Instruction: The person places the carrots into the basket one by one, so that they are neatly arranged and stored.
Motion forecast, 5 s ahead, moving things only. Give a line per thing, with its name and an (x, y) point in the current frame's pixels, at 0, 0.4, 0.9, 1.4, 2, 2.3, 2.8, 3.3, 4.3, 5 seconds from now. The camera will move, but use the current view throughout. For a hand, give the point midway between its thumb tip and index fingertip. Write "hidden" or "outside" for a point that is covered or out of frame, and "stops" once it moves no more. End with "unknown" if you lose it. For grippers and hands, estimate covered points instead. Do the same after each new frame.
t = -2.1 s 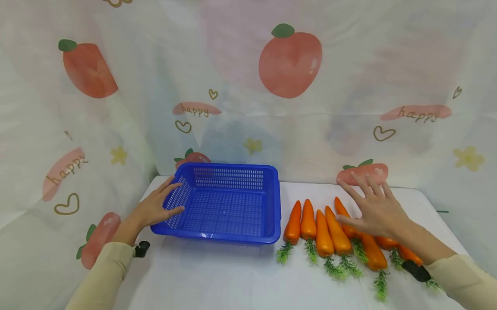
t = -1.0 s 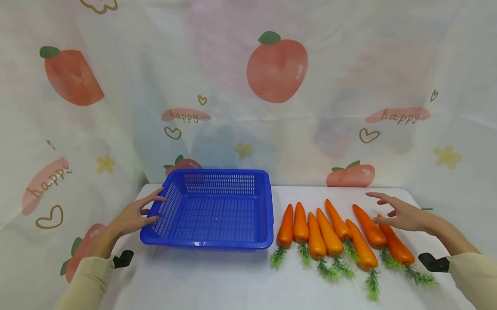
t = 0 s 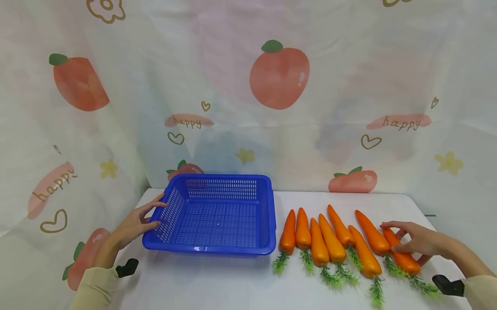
orange toy carrot with green leaves: (401, 253) (402, 254) (401, 251) (398, 228) (377, 203) (350, 185) (300, 174) (252, 176) (196, 212) (186, 219)
right hand: (392, 237) (391, 238) (392, 231) (390, 210) (372, 187) (346, 173) (297, 164) (251, 166) (200, 201) (193, 207)

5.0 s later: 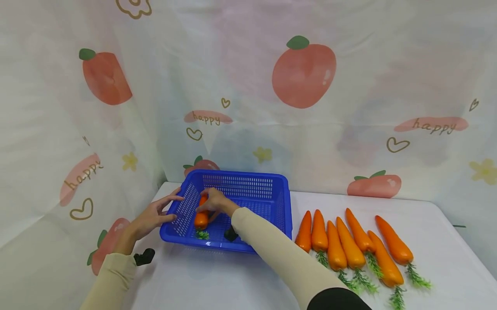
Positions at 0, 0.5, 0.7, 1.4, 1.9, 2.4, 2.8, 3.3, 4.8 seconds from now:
right hand: (208, 203) (207, 203) (207, 203) (216, 197) (245, 188) (289, 186) (331, 190) (363, 198) (393, 230)

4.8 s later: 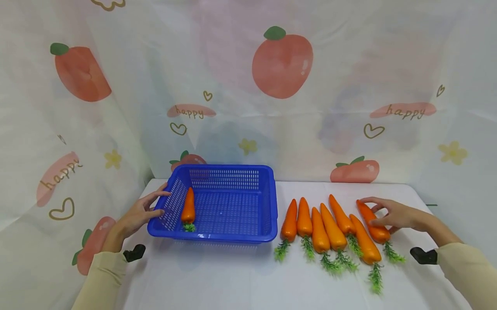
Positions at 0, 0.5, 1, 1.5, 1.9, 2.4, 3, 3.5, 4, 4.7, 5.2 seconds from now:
orange toy carrot with green leaves: (374, 224) (375, 224) (375, 224) (376, 224) (380, 216) (381, 195) (369, 179) (331, 167) (287, 164) (240, 174) (213, 189)
right hand: (373, 213) (372, 214) (371, 214) (371, 214) (372, 207) (375, 187) (364, 172) (329, 162) (288, 159) (242, 168) (216, 183)

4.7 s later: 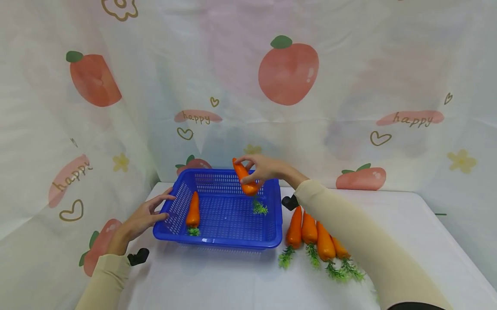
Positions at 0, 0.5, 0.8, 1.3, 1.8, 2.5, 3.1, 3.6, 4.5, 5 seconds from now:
orange toy carrot with green leaves: (245, 178) (219, 193) (212, 200) (205, 210) stops
right hand: (247, 173) (221, 187) (215, 194) (208, 203) (206, 205) (206, 205) (208, 204) (214, 202) (252, 192) (296, 194)

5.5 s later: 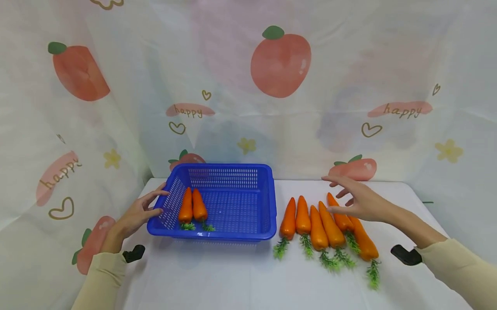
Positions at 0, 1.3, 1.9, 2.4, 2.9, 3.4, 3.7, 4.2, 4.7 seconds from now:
light orange toy carrot with green leaves: (363, 239) (363, 239) (364, 240) (364, 240) (365, 241) (367, 241) (369, 239) (372, 222) (373, 194)
right hand: (333, 195) (361, 221) (362, 226) (362, 226) (362, 226) (362, 228) (363, 226) (366, 210) (370, 180)

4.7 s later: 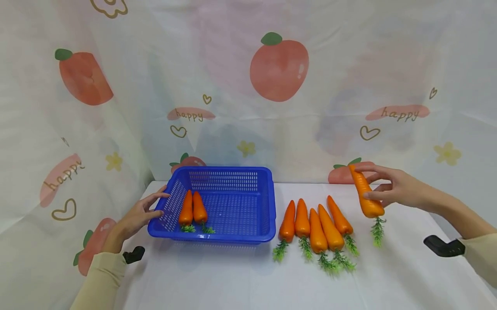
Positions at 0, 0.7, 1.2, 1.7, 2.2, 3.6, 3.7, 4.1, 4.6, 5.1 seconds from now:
light orange toy carrot with green leaves: (367, 194) (355, 180) (333, 172) (298, 167) (260, 170) (211, 202) (210, 202) (212, 206) stops
right hand: (368, 183) (358, 169) (336, 163) (299, 158) (260, 161) (212, 194) (212, 195) (213, 198) stops

